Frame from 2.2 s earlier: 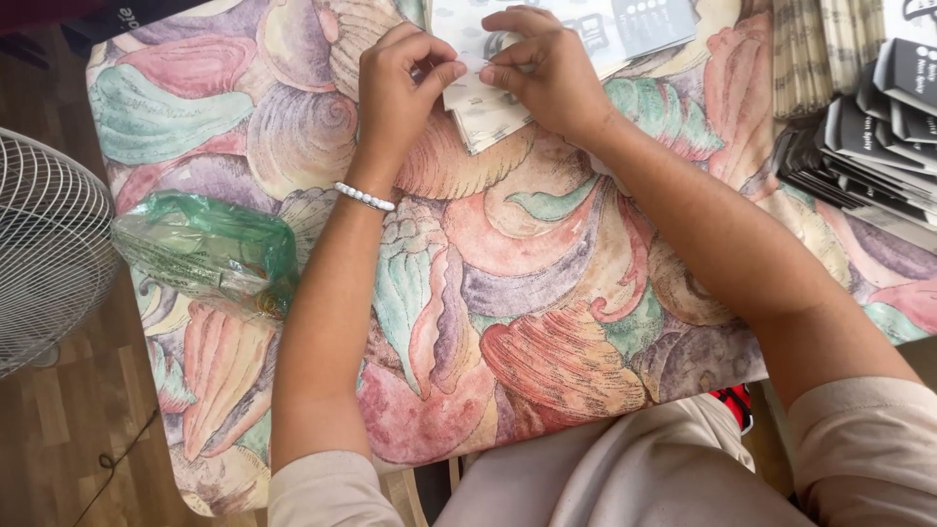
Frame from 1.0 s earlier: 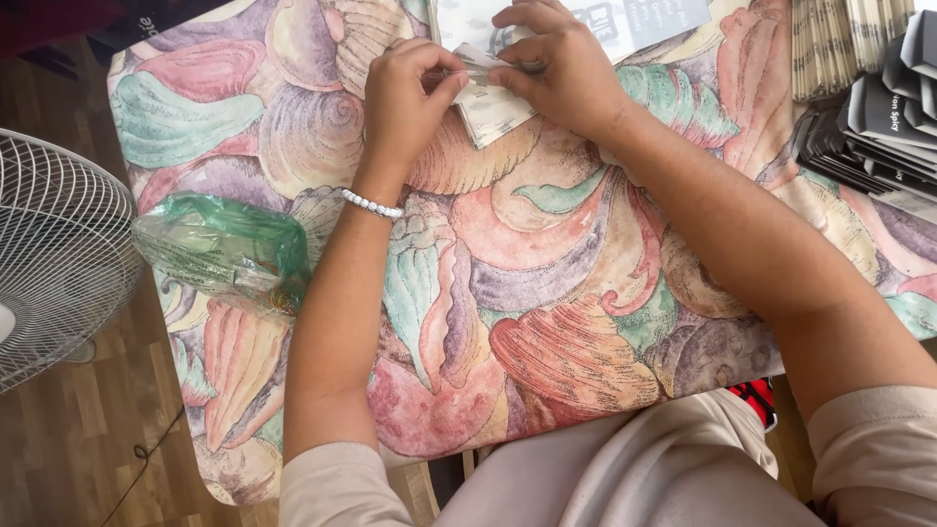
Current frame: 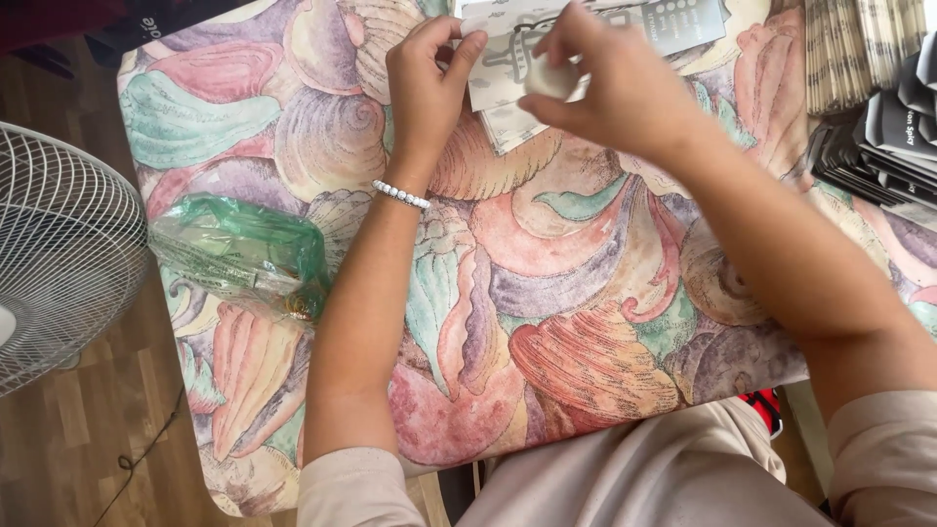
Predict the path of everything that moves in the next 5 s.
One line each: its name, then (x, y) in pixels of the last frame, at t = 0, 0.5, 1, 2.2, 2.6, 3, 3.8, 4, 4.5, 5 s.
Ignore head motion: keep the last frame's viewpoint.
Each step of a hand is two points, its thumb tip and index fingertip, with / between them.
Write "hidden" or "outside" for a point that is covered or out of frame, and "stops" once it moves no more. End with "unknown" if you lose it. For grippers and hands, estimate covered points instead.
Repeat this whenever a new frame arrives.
printed shawarma paper wrapper: (586, 32) (588, 47) (607, 114) (593, 148) (603, 134) (593, 138) (592, 148) (588, 153) (640, 302) (610, 277)
small white jar: (552, 76) hidden hidden hidden hidden hidden hidden hidden (542, 104) hidden
left hand: (487, 28)/(471, 62) (487, 124)/(486, 112) (450, 159)/(442, 152) (500, 185)/(500, 173) (498, 185)/(496, 166) (490, 187)/(493, 165) (504, 193)/(503, 170) (505, 196)/(505, 169) (513, 324)/(470, 250) (497, 210)/(507, 199)
right hand: (528, 105)/(554, 66) outside/(686, 17) (687, 100)/(689, 76) (693, 115)/(709, 70) (682, 127)/(699, 78) (676, 139)/(686, 100) (676, 85)/(718, 23) (633, 83)/(644, 70) (623, 202)/(616, 209) (581, 191)/(583, 197)

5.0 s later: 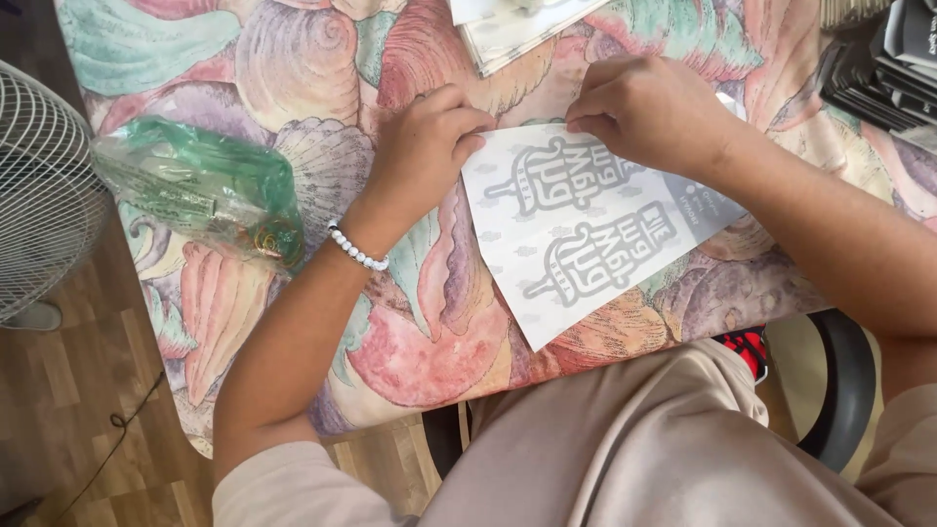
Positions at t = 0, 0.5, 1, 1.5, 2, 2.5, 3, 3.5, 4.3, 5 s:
printed shawarma paper wrapper: (600, 212) (594, 217) (594, 218) (595, 222) (592, 219) (595, 219) (613, 220) (619, 209) (617, 218) (617, 222)
left hand: (480, 139)/(491, 126) (487, 139)/(485, 137) (487, 132)/(464, 148) (481, 145)/(496, 143) (491, 147)/(489, 145) (450, 162)/(456, 153) (498, 173)/(527, 133) (500, 177)/(530, 137) (492, 174)/(556, 135) (503, 171)/(564, 134)
right hand: (571, 116)/(573, 125) (571, 128)/(585, 131) (596, 124)/(567, 123) (607, 132)/(557, 136) (594, 134)/(526, 132) (584, 139)/(516, 132) (605, 154)/(574, 141) (710, 101)/(669, 105) (712, 131)/(636, 126) (713, 128)/(628, 123)

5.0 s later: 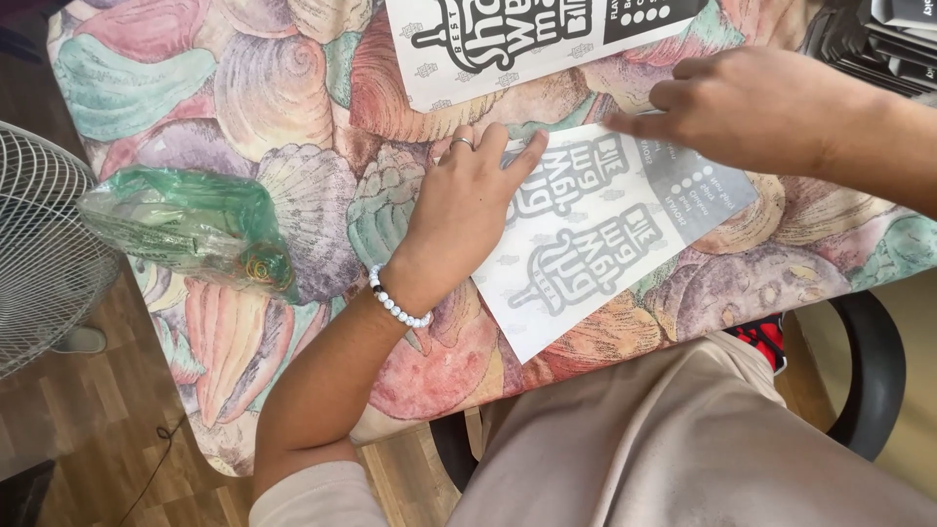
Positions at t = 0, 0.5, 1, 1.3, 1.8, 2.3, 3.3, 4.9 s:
printed shawarma paper wrapper: (603, 220) (596, 213) (592, 218) (584, 213) (602, 223) (593, 213) (612, 205) (578, 146)
left hand: (481, 177)/(539, 135) (480, 183)/(533, 136) (496, 174)/(514, 132) (472, 171)/(504, 135) (520, 171)/(535, 127) (516, 183)/(529, 131) (613, 152)/(602, 130) (456, 145)/(457, 130)
right hand: (698, 112)/(608, 116) (701, 120)/(676, 115) (623, 118)/(594, 123) (667, 124)/(641, 126) (554, 152)/(553, 139) (663, 114)/(664, 129) (800, 114)/(818, 54) (570, 101)/(593, 91)

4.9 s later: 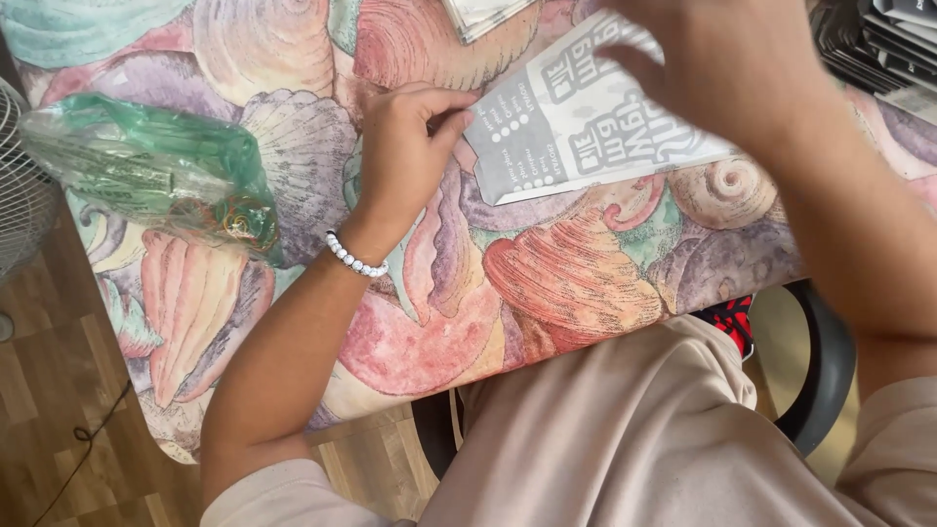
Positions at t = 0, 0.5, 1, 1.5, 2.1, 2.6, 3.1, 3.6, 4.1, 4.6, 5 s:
printed shawarma paper wrapper: (600, 124) (642, 125) (660, 125) (643, 127) (644, 130) (638, 135) (632, 135) (639, 132) (625, 133) stops
left hand: (474, 114)/(478, 99) (503, 166)/(507, 158) (510, 203)/(518, 190) (506, 201)/(509, 197) (506, 203)/(504, 207) (500, 201)/(503, 203) (496, 201)/(521, 181) (501, 207)/(548, 181) (494, 200)/(544, 180) (502, 199)/(544, 181) (510, 201)/(550, 178)
right hand: (601, 75)/(627, 66) (575, 240)/(568, 210) (574, 235)/(566, 222) (561, 192)/(559, 190) (619, 180)/(614, 180) (665, 172)/(652, 169) (717, 162)/(707, 164) (615, 185)/(615, 181) (707, 160)/(692, 163) (715, 156)/(704, 162) (678, 157)/(668, 156)

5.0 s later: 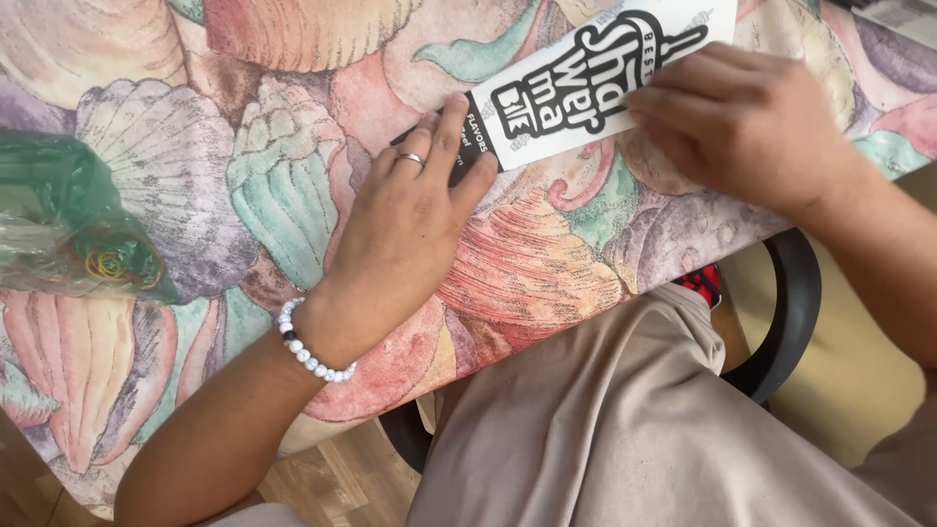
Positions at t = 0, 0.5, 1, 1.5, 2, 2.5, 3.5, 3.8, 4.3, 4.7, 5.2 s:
left hand: (442, 190)/(485, 156) (439, 194)/(481, 164) (438, 203)/(515, 154) (435, 193)/(508, 157) (440, 184)/(493, 162) (442, 186)/(495, 161) (460, 179)/(480, 167) (448, 188)/(479, 177) (421, 191)/(473, 161) (419, 185)/(468, 167) (437, 192)/(478, 169)
right hand: (634, 112)/(622, 112) (506, 74)/(527, 94) outside/(743, 19) (657, 120)/(655, 122) (674, 110)/(672, 114) (707, 95)/(697, 105) unknown

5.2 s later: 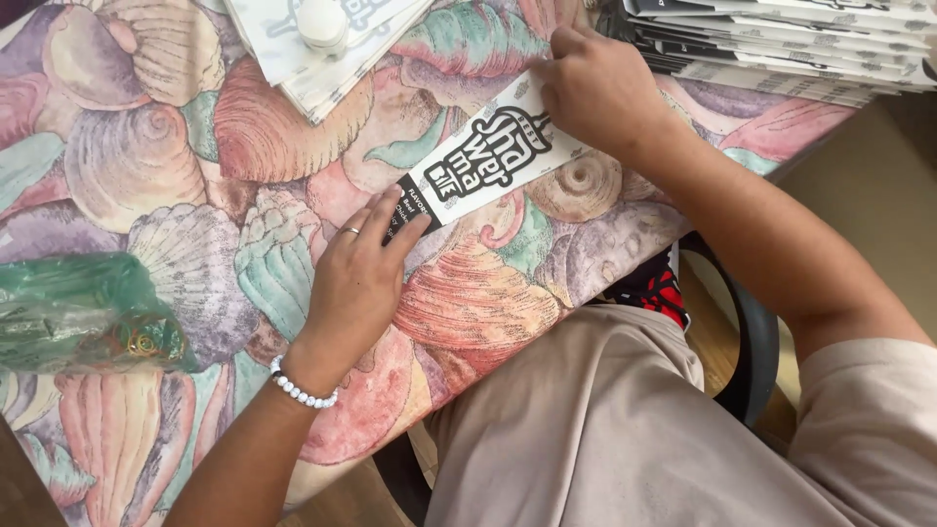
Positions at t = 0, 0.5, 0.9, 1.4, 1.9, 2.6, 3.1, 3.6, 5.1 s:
printed shawarma paper wrapper: (480, 158) (481, 152) (480, 155) (480, 157) (479, 150) (486, 150) (486, 188) (587, 142) (618, 165)
left hand: (394, 246)/(424, 224) (399, 252)/(424, 229) (397, 250)/(423, 233) (399, 246)/(420, 232) (396, 249)/(423, 224) (420, 189)/(399, 158) (409, 195)/(399, 205) (476, 123)/(485, 110) (509, 172)/(505, 144)
right hand: (538, 84)/(529, 84) (476, 210)/(479, 210) (553, 168)/(546, 176) (513, 205)/(523, 187) (441, 186)/(444, 150) (416, 165)/(426, 155) (506, 167)/(547, 145) (672, 70)/outside (570, 140)/(578, 147)

